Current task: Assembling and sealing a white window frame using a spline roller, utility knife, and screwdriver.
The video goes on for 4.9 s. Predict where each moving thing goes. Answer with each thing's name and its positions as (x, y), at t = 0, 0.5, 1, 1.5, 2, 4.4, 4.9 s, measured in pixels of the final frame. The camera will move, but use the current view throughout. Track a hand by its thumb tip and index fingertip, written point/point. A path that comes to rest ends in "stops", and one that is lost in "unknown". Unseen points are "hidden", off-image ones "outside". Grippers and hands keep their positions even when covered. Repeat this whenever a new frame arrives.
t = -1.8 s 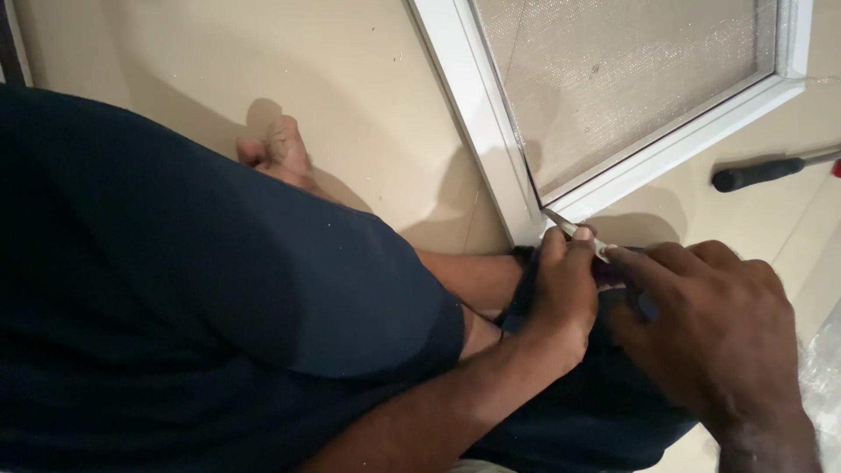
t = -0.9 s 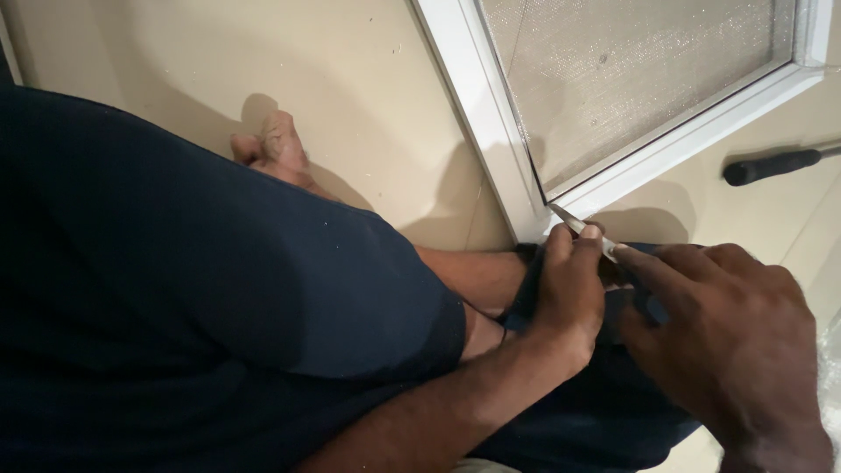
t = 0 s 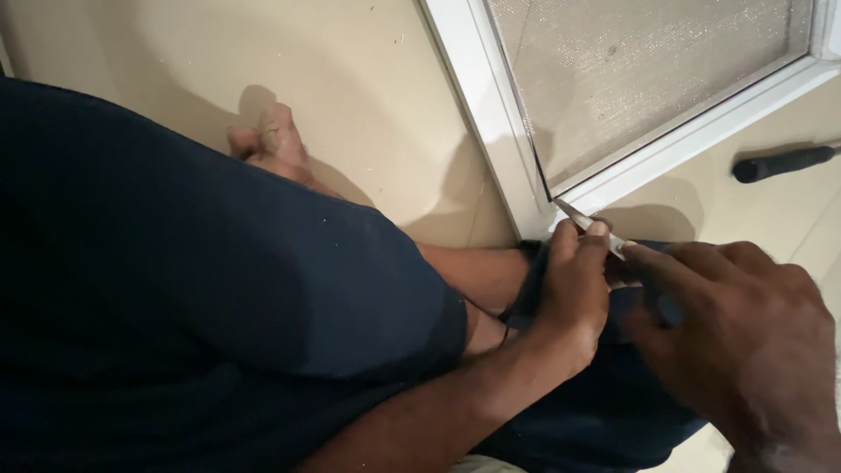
white window frame with mesh: (639, 68) (639, 68) (639, 68) (639, 68) (639, 68) (800, 17) (800, 34)
blue-handled scissors: (618, 247) (620, 247) (620, 246) (618, 237) (598, 226) hidden hidden
left hand: (598, 226)/(609, 228) (599, 227)/(611, 229) (606, 228)/(615, 228) (602, 226)/(616, 220) (589, 224)/(604, 228) (630, 184)/(701, 149) (700, 188)/(724, 136)
right hand: (637, 312)/(637, 263) (642, 312)/(640, 261) (651, 313)/(643, 268) (648, 297)/(643, 260) (638, 296)/(633, 249) unknown

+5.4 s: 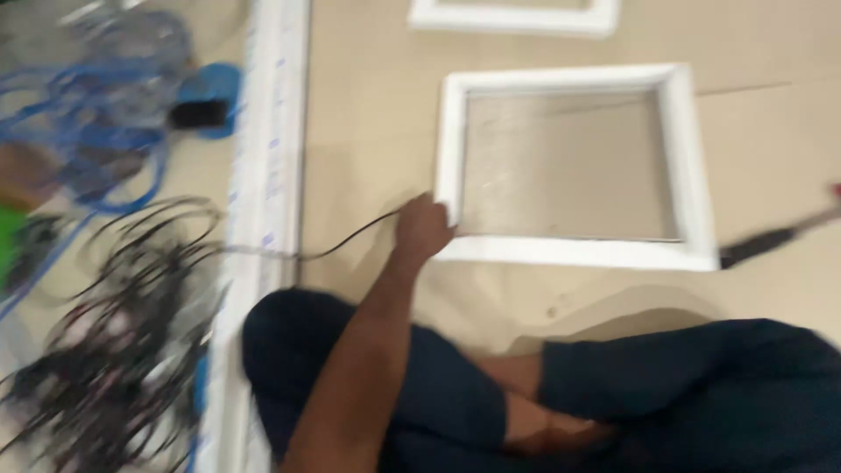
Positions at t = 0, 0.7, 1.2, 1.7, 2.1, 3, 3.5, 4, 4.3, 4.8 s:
white window frame with mesh: (568, 166) (542, 147) (552, 172) (552, 178) (542, 150) (541, 129) (540, 119) stops
black and orange utility knife: hidden hidden outside outside outside (664, 261) (531, 183) (471, 218) (472, 210) (472, 222)
black rubber spline cord: (335, 247) (388, 255) hidden hidden hidden (329, 243) (311, 230) (314, 238) stops
left hand: (455, 228)/(440, 218) (467, 236)/(454, 238) (465, 239)/(451, 252) (467, 231)/(454, 239) (517, 287)/(503, 292) (474, 220)/(459, 231) (461, 208)/(452, 219) (458, 219)/(449, 222) stops

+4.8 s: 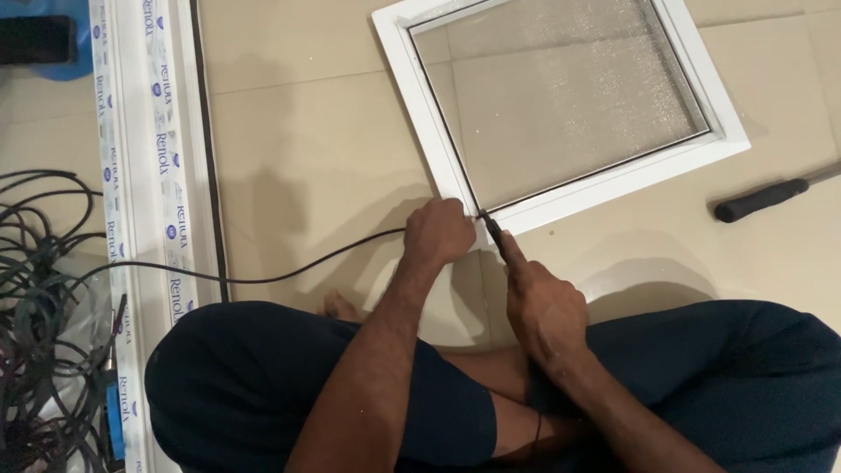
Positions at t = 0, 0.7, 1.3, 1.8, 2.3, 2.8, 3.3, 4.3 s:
white window frame with mesh: (557, 89) (557, 89) (557, 89) (559, 156) (554, 170) (572, 184) (521, 209) (521, 209)
blue-handled scissors: outside outside outside outside outside outside (712, 397) (631, 366)
black and orange utility knife: (497, 236) (491, 237) (637, 242) outside outside outside hidden hidden
black rubber spline cord: (300, 269) (299, 273) (322, 288) (336, 262) stops
left hand: (470, 221)/(457, 222) (471, 215)/(456, 220) (416, 165)/(377, 128) (488, 263)/(474, 268) (485, 306)/(477, 309) (482, 293)/(466, 283) (650, 380)/(645, 345) (569, 332)/(591, 328)
right hand: (511, 274)/(510, 225) (508, 281)/(500, 234) (661, 275)/(659, 250) outside outside (814, 431)/(822, 434) (741, 472)/(733, 377) (625, 397)/(595, 361)

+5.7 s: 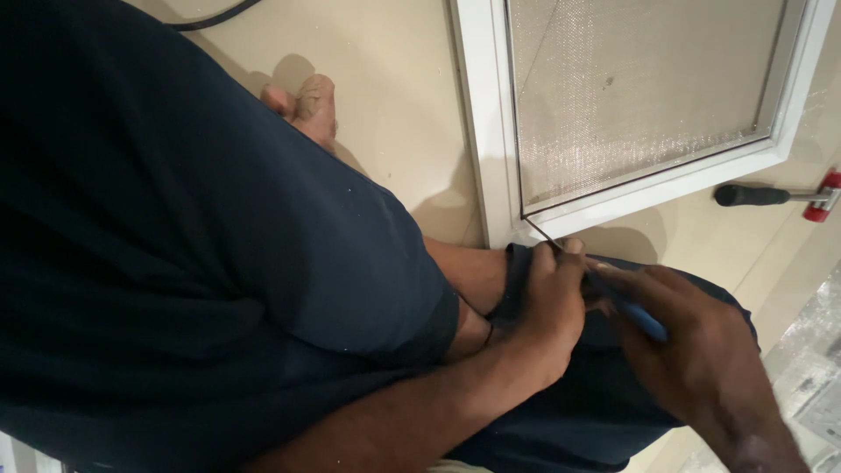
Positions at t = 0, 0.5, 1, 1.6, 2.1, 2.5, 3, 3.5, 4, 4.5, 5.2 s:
blue-handled scissors: (598, 282) (594, 278) (607, 284) (606, 280) (603, 265) (601, 266) stops
left hand: (574, 244)/(584, 248) (574, 238)/(591, 246) (587, 247)/(600, 257) (583, 242)/(594, 246) (588, 243)/(610, 237) (584, 241)/(605, 237) (583, 240)/(606, 236) (581, 238)/(603, 236) (580, 239)/(600, 234) (579, 238)/(598, 237) (571, 237)/(592, 233)
right hand: (610, 314)/(601, 260) (597, 319)/(599, 271) (612, 318)/(618, 286) (623, 318)/(612, 276) (633, 335)/(604, 276) (627, 338)/(598, 277) (624, 337)/(599, 273) (623, 333)/(598, 272) (622, 348)/(596, 274) (631, 341)/(595, 272) (618, 343)/(594, 267)

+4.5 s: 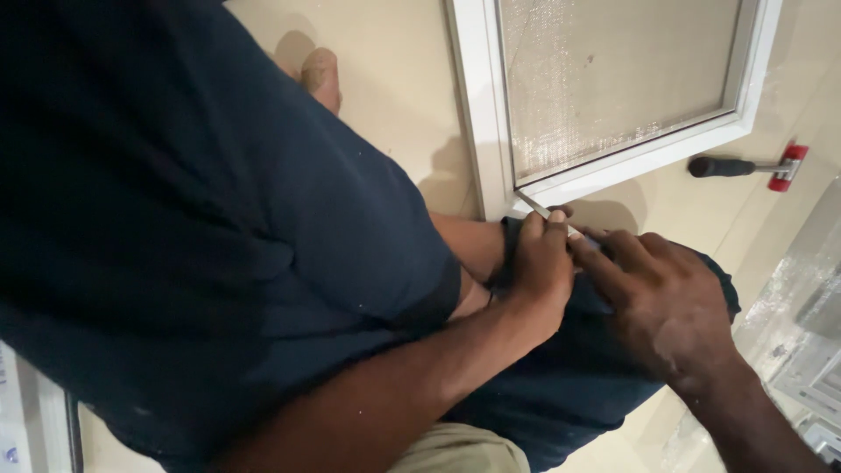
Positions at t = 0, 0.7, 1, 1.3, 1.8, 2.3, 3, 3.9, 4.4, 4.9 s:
white window frame with mesh: (615, 68) (615, 68) (615, 68) (615, 68) (615, 68) (615, 68) (723, 1) (622, 32) (616, 107) (729, 113)
blue-handled scissors: (573, 234) (578, 234) (580, 238) (591, 229) (586, 221) (565, 216) (720, 395) outside outside hidden
black and orange utility knife: hidden hidden hidden hidden hidden hidden (643, 438) (652, 444) (670, 421) (820, 373)
left hand: (560, 215)/(576, 214) (552, 215)/(571, 211) (552, 201)/(573, 204) (559, 197)/(576, 209) (557, 190)/(576, 202) (541, 193)/(567, 193) (554, 239)/(556, 247) (504, 54)/(529, 40) (600, 231)/(601, 227) (590, 103)/(569, 104)
right hand: (612, 302)/(577, 240) (601, 305)/(576, 236) (599, 285)/(582, 233) (599, 251)/(594, 217) (593, 246)/(589, 212) (582, 248)/(566, 214) (703, 405)/(718, 400) (627, 452)/(643, 449) (653, 436)/(648, 418) (792, 359)/(755, 337)

